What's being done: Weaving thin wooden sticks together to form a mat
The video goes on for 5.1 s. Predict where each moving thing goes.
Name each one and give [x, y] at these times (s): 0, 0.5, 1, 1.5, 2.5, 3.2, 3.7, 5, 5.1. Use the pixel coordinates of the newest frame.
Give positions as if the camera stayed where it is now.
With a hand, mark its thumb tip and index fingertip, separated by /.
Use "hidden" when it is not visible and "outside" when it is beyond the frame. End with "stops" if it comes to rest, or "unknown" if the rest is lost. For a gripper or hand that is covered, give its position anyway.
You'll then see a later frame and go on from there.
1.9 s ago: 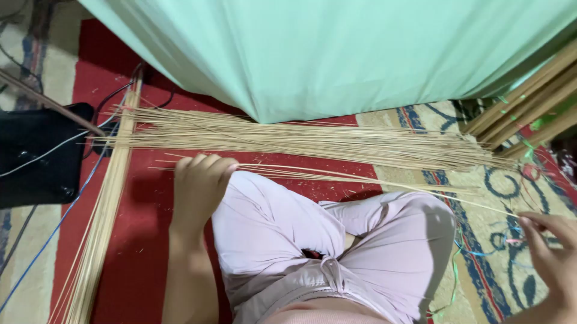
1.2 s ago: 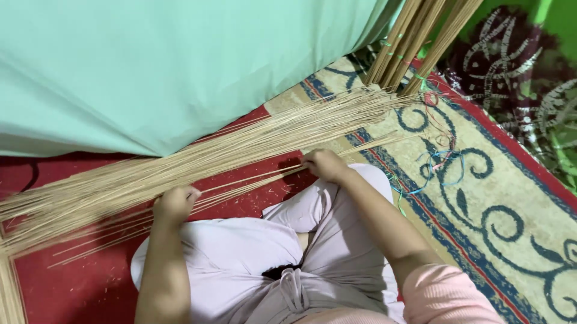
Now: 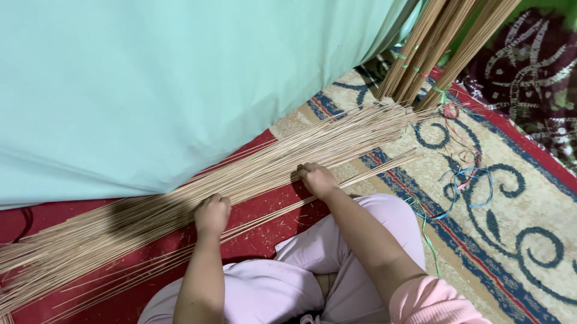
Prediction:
thin wooden stick: hidden hidden [251, 208] [252, 259] outside outside outside outside outside
left hand: [230, 209]/[226, 207] [227, 212]/[222, 205] [227, 227]/[225, 221] [180, 286]/[183, 292] outside outside outside outside outside
right hand: [304, 180]/[301, 176] [296, 180]/[297, 177] [313, 184]/[309, 179] [358, 202]/[364, 190] [453, 299]/[454, 292] [441, 305]/[445, 305] [446, 306]/[457, 297] outside/[405, 323] outside

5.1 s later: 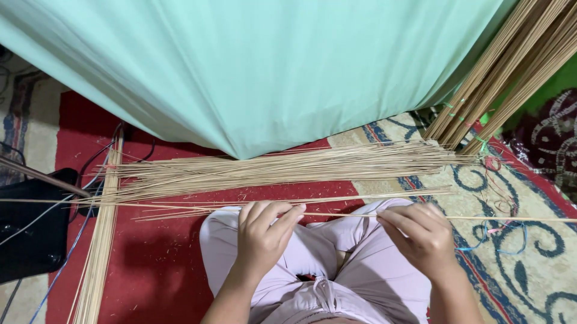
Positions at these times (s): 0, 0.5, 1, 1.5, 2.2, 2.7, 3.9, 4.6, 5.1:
thin wooden stick: [298, 213] [297, 216] [289, 217] [273, 218] [268, 219] [266, 223] [273, 225] [279, 227] [294, 225]
left hand: [297, 209]/[302, 210] [305, 214]/[310, 213] [306, 219]/[308, 216] [304, 222]/[307, 216] [304, 225]/[310, 217] [306, 226]/[311, 219] [303, 227]/[306, 220] [309, 227]/[313, 222] [302, 224]/[305, 222]
right hand: [381, 221]/[381, 215] [363, 225]/[362, 219] [362, 228]/[368, 224] [362, 230]/[369, 224] [366, 237]/[373, 233] [368, 237]/[371, 234] [366, 239]/[371, 231] [371, 236]/[373, 233] [372, 231]/[375, 223]

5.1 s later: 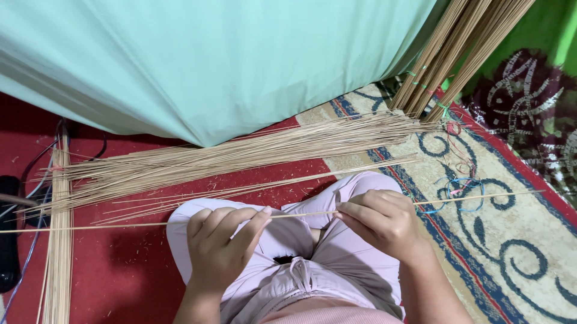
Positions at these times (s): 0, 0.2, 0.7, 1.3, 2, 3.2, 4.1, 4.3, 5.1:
thin wooden stick: [257, 218] [262, 216] [270, 222] [264, 221] [266, 223] [272, 220] [268, 214] [267, 215] [273, 216]
left hand: [265, 216]/[268, 213] [243, 216]/[244, 217] [281, 220]/[277, 217] [280, 221]/[250, 221] [281, 218]/[256, 230] [261, 221]/[255, 233] [237, 219]/[241, 223] [231, 216]/[236, 218] [251, 220]/[254, 225]
right hand: [338, 214]/[341, 206] [345, 212]/[347, 205] [339, 215]/[330, 209] [349, 210]/[351, 203] [342, 214]/[346, 208] [339, 214]/[345, 208] [354, 210]/[358, 204] [355, 208]/[358, 203] [347, 210]/[353, 205]

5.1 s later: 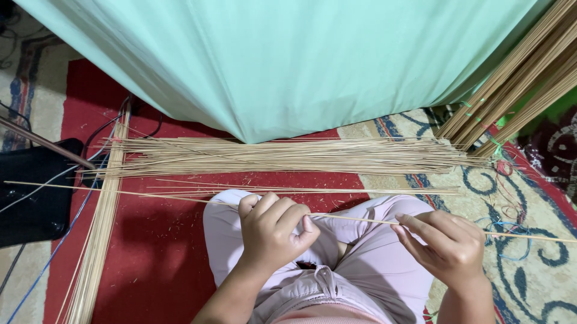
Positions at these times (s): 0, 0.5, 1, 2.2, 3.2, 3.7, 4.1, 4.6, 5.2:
thin wooden stick: [320, 215] [320, 216] [325, 213] [316, 202] [361, 183] [333, 175] [309, 189] [304, 192] hidden
left hand: [299, 215]/[302, 220] [314, 220]/[305, 217] [320, 212]/[306, 205] [272, 200]/[267, 197] [251, 177]/[248, 179] [281, 175]/[275, 177] [287, 188]/[283, 187] [289, 194]/[287, 190] [290, 173]/[289, 169]
right hand: [394, 224]/[402, 221] [394, 225]/[401, 222] [396, 224]/[404, 221] [466, 218]/[466, 205] [412, 193]/[410, 186] [364, 180]/[362, 179] [376, 190]/[376, 189] [371, 195]/[374, 191] [366, 177]/[365, 174]

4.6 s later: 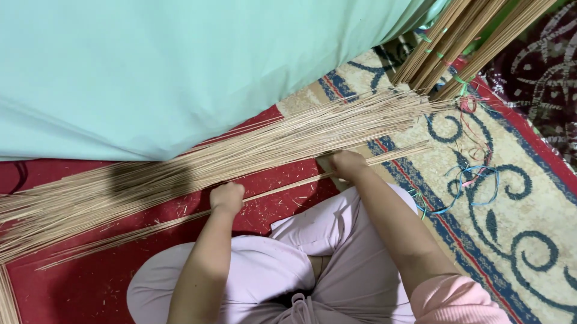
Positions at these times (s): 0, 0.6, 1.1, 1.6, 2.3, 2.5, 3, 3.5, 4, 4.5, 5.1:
thin wooden stick: hidden hidden hidden hidden [241, 169] [242, 160] [241, 224] outside outside outside outside
left hand: [240, 204]/[236, 198] [233, 181]/[230, 175] [232, 181]/[229, 175] [238, 182]/[235, 172] [232, 170]/[233, 165] [225, 169]/[226, 166] [221, 239]/[217, 226] outside outside outside outside
right hand: [334, 176]/[336, 169] [323, 158]/[322, 154] [317, 158]/[318, 154] [320, 153]/[321, 151] [325, 144]/[324, 141] [338, 143]/[337, 138] [380, 187]/[381, 185] [436, 275]/[443, 267] [520, 294]/[521, 287] [512, 316]/[507, 310] outside

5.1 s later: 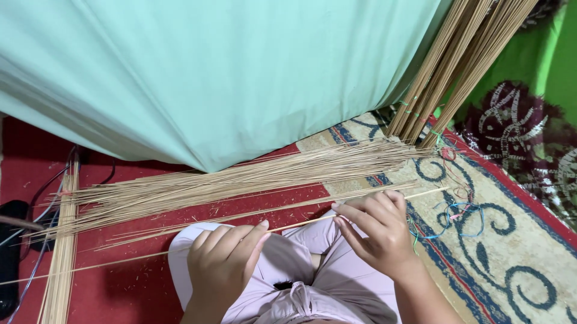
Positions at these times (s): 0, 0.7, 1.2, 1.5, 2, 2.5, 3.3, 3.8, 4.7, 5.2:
thin wooden stick: [216, 242] [202, 245] [198, 245] [195, 245] [197, 250] [203, 249] [222, 240] [201, 248] [189, 251] [197, 251]
left hand: [268, 234]/[265, 226] [264, 232]/[260, 225] [260, 234]/[257, 225] [266, 233]/[266, 227] [253, 232]/[252, 232] [260, 233]/[255, 236] [243, 231]/[240, 234] [262, 233]/[263, 234] [263, 239]/[266, 235] [259, 236]/[255, 233]
right hand: [336, 219]/[335, 209] [337, 213]/[334, 215] [326, 224]/[324, 209] [323, 217]/[324, 217] [365, 208]/[368, 208] [328, 228]/[328, 224] [401, 198]/[398, 195] [347, 222]/[339, 214] [344, 218]/[345, 213] [325, 231]/[323, 219]

